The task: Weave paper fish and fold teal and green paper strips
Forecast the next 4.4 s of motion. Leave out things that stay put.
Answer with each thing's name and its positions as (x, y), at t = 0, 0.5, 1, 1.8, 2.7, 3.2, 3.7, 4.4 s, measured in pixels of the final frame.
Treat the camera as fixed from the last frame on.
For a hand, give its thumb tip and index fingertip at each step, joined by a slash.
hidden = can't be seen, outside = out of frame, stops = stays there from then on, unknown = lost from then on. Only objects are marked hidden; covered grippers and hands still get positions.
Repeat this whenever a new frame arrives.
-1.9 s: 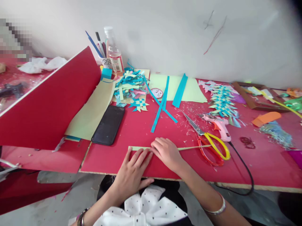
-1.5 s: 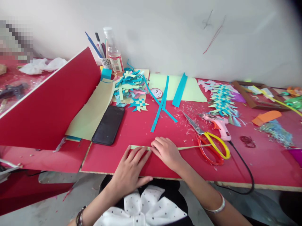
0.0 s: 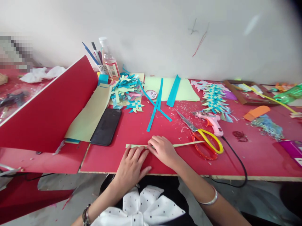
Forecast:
long light green paper strip: (165, 146) (165, 147) (155, 148) (153, 149) (154, 148) stops
left hand: (150, 166)/(149, 151) (157, 171)/(154, 148) (152, 154)/(153, 150) (152, 148)/(150, 150) (149, 147)/(147, 149) (161, 171)/(159, 151) (160, 165)/(157, 147) (151, 145)/(149, 147)
right hand: (148, 146)/(150, 147) (163, 147)/(165, 148) (158, 150)/(157, 152) (160, 148)/(163, 150) (161, 147)/(164, 148) (161, 146)/(163, 147) (161, 145)/(163, 147) (158, 145)/(160, 147)

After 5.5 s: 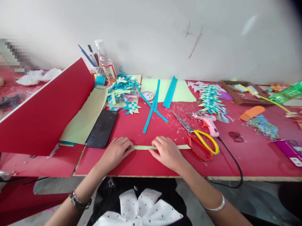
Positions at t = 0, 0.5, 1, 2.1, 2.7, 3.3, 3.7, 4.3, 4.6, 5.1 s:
long light green paper strip: (151, 148) (152, 148) (152, 147) (151, 145) (151, 146) (151, 146) (152, 145) (152, 145) (136, 160) (136, 162)
left hand: (133, 148)/(132, 148) (131, 146)/(129, 146) (117, 144)/(116, 146) (147, 174)/(143, 148) (148, 172)/(144, 147) (147, 171)/(145, 147) (147, 170)/(145, 147) (146, 166)/(143, 146) (155, 154)/(158, 147) (156, 157)/(158, 155)
right hand: (151, 149)/(154, 149) (142, 147)/(145, 148) (142, 148)/(146, 147) (146, 144)/(148, 146) (153, 145)/(156, 146) (166, 143)/(168, 146) (174, 143)/(176, 146) (182, 143)/(182, 145) (172, 148)/(171, 149) (167, 155)/(165, 155)

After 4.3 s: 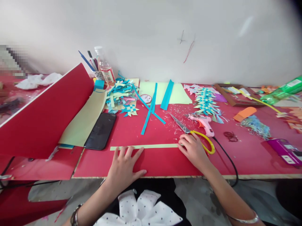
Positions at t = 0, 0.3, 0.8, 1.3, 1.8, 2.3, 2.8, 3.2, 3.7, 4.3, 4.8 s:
long light green paper strip: (150, 146) (135, 161) (134, 163) (133, 155) (132, 155) (133, 154) (136, 154) (135, 151) (131, 97) (135, 108) (146, 128)
left hand: (145, 167)/(141, 147) (153, 154)/(156, 148) (154, 157)/(156, 156) (151, 156)/(149, 158) (147, 152)/(142, 155) (140, 152)/(134, 156) (137, 153)/(134, 153) (145, 146)/(143, 149) (131, 81)/(134, 85) (140, 96)/(136, 97) (154, 120)/(152, 121)
right hand: (179, 143)/(179, 145) (170, 148)/(169, 150) (164, 155)/(162, 156) (161, 154)/(160, 155) (160, 150)/(162, 153) (162, 150)/(164, 153) (176, 148)/(175, 151) (161, 160)/(156, 162) (103, 192)/(94, 195) (153, 131)/(146, 130) (149, 112)/(147, 113)

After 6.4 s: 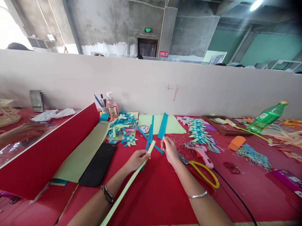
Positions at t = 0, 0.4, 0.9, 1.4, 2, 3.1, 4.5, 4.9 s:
long light green paper strip: (135, 174) (137, 170) (143, 162) (147, 155) (155, 146) (144, 150) (136, 145) (128, 139)
left hand: (152, 154)/(149, 160) (150, 151)/(148, 159) (151, 152)/(148, 160) (150, 151)/(148, 159) (152, 153)/(150, 161) (146, 149)/(144, 156) (137, 142)/(135, 150) (140, 143)/(138, 148)
right hand: (162, 137)/(161, 144) (153, 142)/(155, 150) (161, 138)/(162, 145) (156, 142)/(156, 151) (160, 139)/(161, 148) (147, 154)/(145, 160) (154, 151)/(156, 154) (148, 150)/(147, 156)

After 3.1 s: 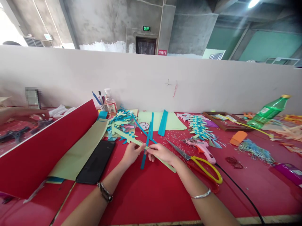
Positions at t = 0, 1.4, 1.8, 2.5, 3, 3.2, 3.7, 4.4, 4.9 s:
long light green paper strip: (144, 146) (135, 141) (128, 135) (133, 134) (138, 135) (141, 134) (139, 135) (137, 139) (132, 138)
left hand: (146, 144)/(144, 152) (137, 137)/(135, 146) (140, 139)/(137, 144) (145, 143)/(142, 152) (145, 143)/(142, 150) (146, 144)/(142, 151) (146, 144)/(143, 149) (140, 140)/(138, 145) (132, 135)/(131, 139)
right hand: (147, 149)/(145, 156) (154, 147)/(157, 150) (148, 146)/(147, 152) (145, 150)/(140, 159) (143, 151)/(143, 157) (143, 150)/(145, 156) (144, 149)/(146, 155) (145, 149)/(147, 156) (148, 145)/(150, 152)

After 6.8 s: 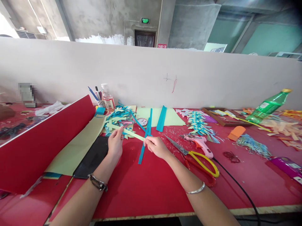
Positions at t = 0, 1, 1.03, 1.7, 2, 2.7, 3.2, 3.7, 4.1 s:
long light green paper strip: (128, 132) (130, 135) (130, 135) (132, 148) (132, 149) (130, 140) (124, 134) (115, 131) (108, 129)
left hand: (122, 127)/(122, 129) (141, 139)/(140, 142) (143, 141)/(142, 145) (144, 143)/(140, 152) (144, 143)/(140, 152) (137, 136)/(134, 146) (142, 139)/(140, 148) (139, 137)/(138, 145) (131, 131)/(131, 141)
right hand: (146, 140)/(146, 147) (144, 142)/(144, 150) (143, 143)/(144, 151) (145, 146)/(147, 152) (146, 146)/(147, 151) (149, 144)/(152, 148) (147, 145)/(152, 149) (149, 143)/(151, 149) (155, 136)/(155, 141)

